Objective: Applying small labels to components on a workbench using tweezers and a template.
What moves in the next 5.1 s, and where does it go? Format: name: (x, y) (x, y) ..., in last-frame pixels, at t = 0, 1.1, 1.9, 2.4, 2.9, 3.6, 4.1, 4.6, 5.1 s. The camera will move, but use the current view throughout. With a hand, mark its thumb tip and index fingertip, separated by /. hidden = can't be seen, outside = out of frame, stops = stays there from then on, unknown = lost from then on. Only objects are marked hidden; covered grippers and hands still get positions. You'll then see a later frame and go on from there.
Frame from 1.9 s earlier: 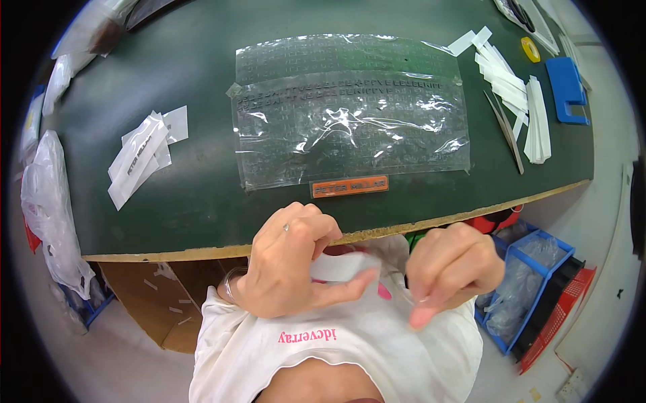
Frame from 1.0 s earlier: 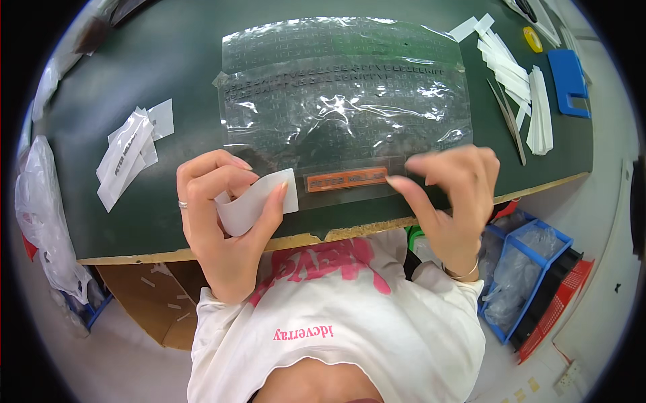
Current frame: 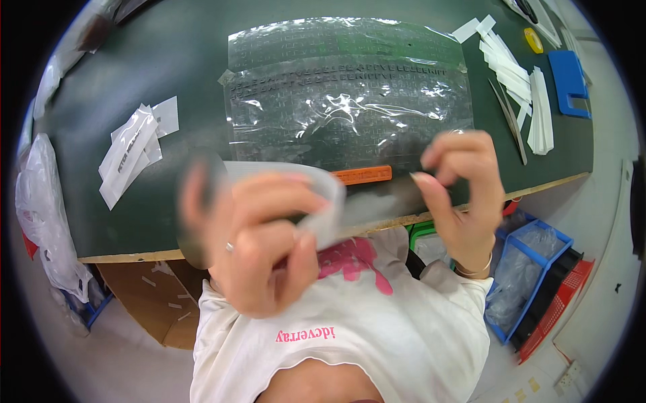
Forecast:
metal tweezers: (510, 121) (485, 98) (416, 77) (399, 149) (395, 172) (413, 105) (389, 77) (387, 168) (386, 173)
wide white-backed label film: (328, 201) (125, 157) (126, 148) stops
left hand: (320, 227)/(303, 228) (111, 194)/(96, 181) (174, 191)/(168, 163) (329, 221)/(356, 189) (334, 218)/(356, 178) (354, 222)/(365, 175) (363, 227)/(369, 175) (359, 253)/(375, 194) (344, 228)/(343, 174)
right hand: (403, 175)/(430, 174) (498, 119)/(496, 100) (443, 86)/(438, 74) (435, 149)/(422, 133) (423, 176)/(419, 160) (448, 123)/(444, 102) (421, 86)/(413, 71) (424, 161)/(413, 147) (415, 176)/(411, 160)

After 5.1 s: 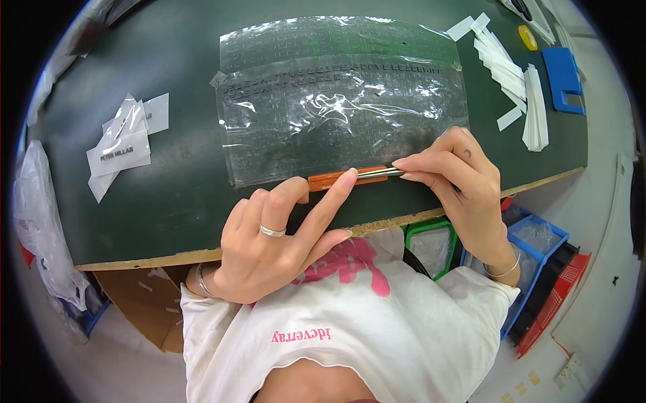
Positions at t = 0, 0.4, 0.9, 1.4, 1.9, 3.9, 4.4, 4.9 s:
metal tweezers: (382, 173) (396, 159) (351, 76) (341, 159) (347, 178) (498, 138) stops
narrow white-backed adhesive strip: (460, 28) (460, 28) (460, 28) (460, 28) (460, 28) (456, 6) (500, 4) (461, 117)
left hand: (340, 229)/(339, 175) (345, 233)/(341, 180) (357, 237)/(351, 180) (307, 248)/(313, 202) (294, 224)/(310, 184) unknown
right hand: (411, 176)/(407, 160) (430, 163)/(425, 144) (396, 85)/(384, 68) (393, 149)/(378, 134) (387, 179)/(374, 162) (472, 14)/outside (516, 25)/(512, 7) (489, 111)/(473, 84)

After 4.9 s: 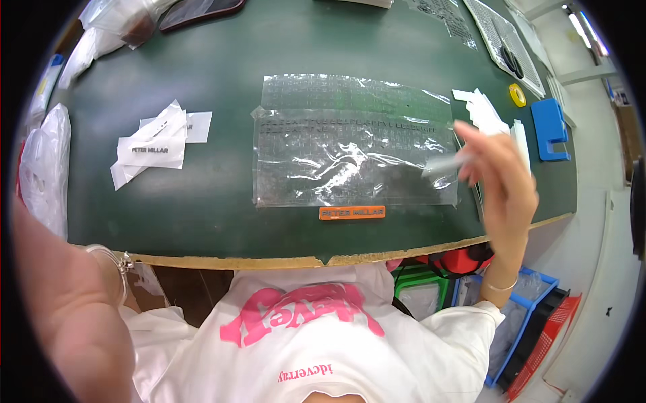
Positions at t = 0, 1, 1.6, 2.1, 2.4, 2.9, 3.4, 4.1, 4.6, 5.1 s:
wide white-backed label film: hidden hidden hidden hidden hidden hidden (519, 154) (408, 278) (372, 285) (319, 241)
narrow white-backed adhesive strip: (446, 164) (337, 300) (289, 311) (364, 255) (355, 221) (353, 212) stops
right hand: (470, 160)/(457, 138) (341, 294)/(348, 291) (325, 322)/(315, 321) (393, 257)/(398, 244) (379, 230)/(387, 220) (490, 171)/(508, 150) (526, 170)/(525, 168) (409, 240)/(423, 219) (418, 344)/(442, 313) (384, 228)/(418, 222)

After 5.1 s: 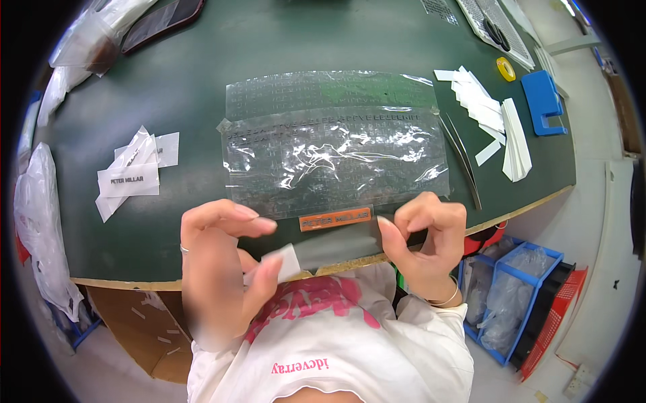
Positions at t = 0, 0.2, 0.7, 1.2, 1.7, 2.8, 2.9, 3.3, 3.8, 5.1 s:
metal tweezers: (463, 159) (463, 159) (463, 159) (463, 159) hidden (467, 150) (444, 145) (332, 131) (314, 132) (377, 210)
wide white-backed label film: (301, 257) (292, 232) (286, 228) (293, 226) (324, 265) (142, 171) (128, 180) (130, 186) stops
left hand: (293, 262)/(258, 264) (277, 227)/(249, 232) (275, 220)/(252, 216) (290, 234)/(271, 240) (295, 266)/(285, 283) (121, 209)/(126, 191) (108, 209)/(113, 190) (262, 260)/(268, 242) (331, 273)/(351, 255) (334, 256)/(344, 217)
right hand: (372, 229)/(407, 222) (368, 214)/(398, 203) (314, 274)/(309, 226) (365, 190)/(385, 191) (380, 220)/(410, 206) (470, 160)/(479, 146) (454, 157)/(456, 141) (366, 135)/(355, 122) (355, 133)/(345, 123) (409, 209)/(402, 198)

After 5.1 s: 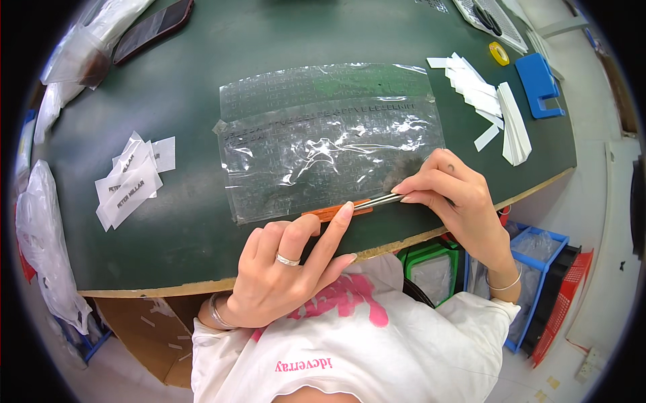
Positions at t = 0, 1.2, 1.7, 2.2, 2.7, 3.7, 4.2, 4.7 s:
metal tweezers: (378, 201) (303, 130) (284, 128) (365, 202) (367, 202) (265, 135) (253, 139) (340, 208)
left hand: (338, 250)/(346, 210) (355, 255)/(354, 210) (360, 259)/(357, 213) (358, 267)/(352, 220) (325, 251)/(331, 211) (303, 260)/(310, 234) (299, 257)/(315, 235) (297, 253)/(297, 236)
right hand: (411, 199)/(403, 188) (350, 131)/(338, 117) (332, 125)/(319, 116) (402, 193)/(393, 184) (402, 199)/(394, 189) (315, 135)/(299, 120) (302, 133)/(290, 123) (382, 202)/(367, 194)

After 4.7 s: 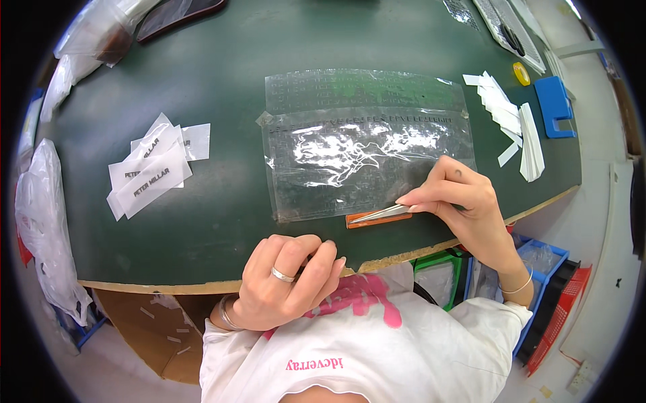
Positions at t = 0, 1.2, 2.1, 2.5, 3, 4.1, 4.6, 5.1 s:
metal tweezers: (384, 213) (481, 184) stops
narrow white-backed adhesive strip: (508, 154) (504, 155) (399, 318) (399, 295) (393, 298) (381, 238) (372, 214) (375, 215)
left hand: (330, 254)/(336, 237) (357, 269)/(356, 221) (381, 326)/(404, 293) (369, 305)/(397, 282) (370, 305)/(394, 287) (338, 244)/(338, 243) (326, 211)/(323, 226) (320, 232)/(316, 250)
right hand: (416, 209)/(404, 201) (511, 159)/(509, 140) (417, 315)/(422, 305) (383, 301)/(399, 277) (402, 302)/(401, 298) (401, 241)/(414, 226) (400, 201)/(410, 190) (528, 153)/(533, 140)

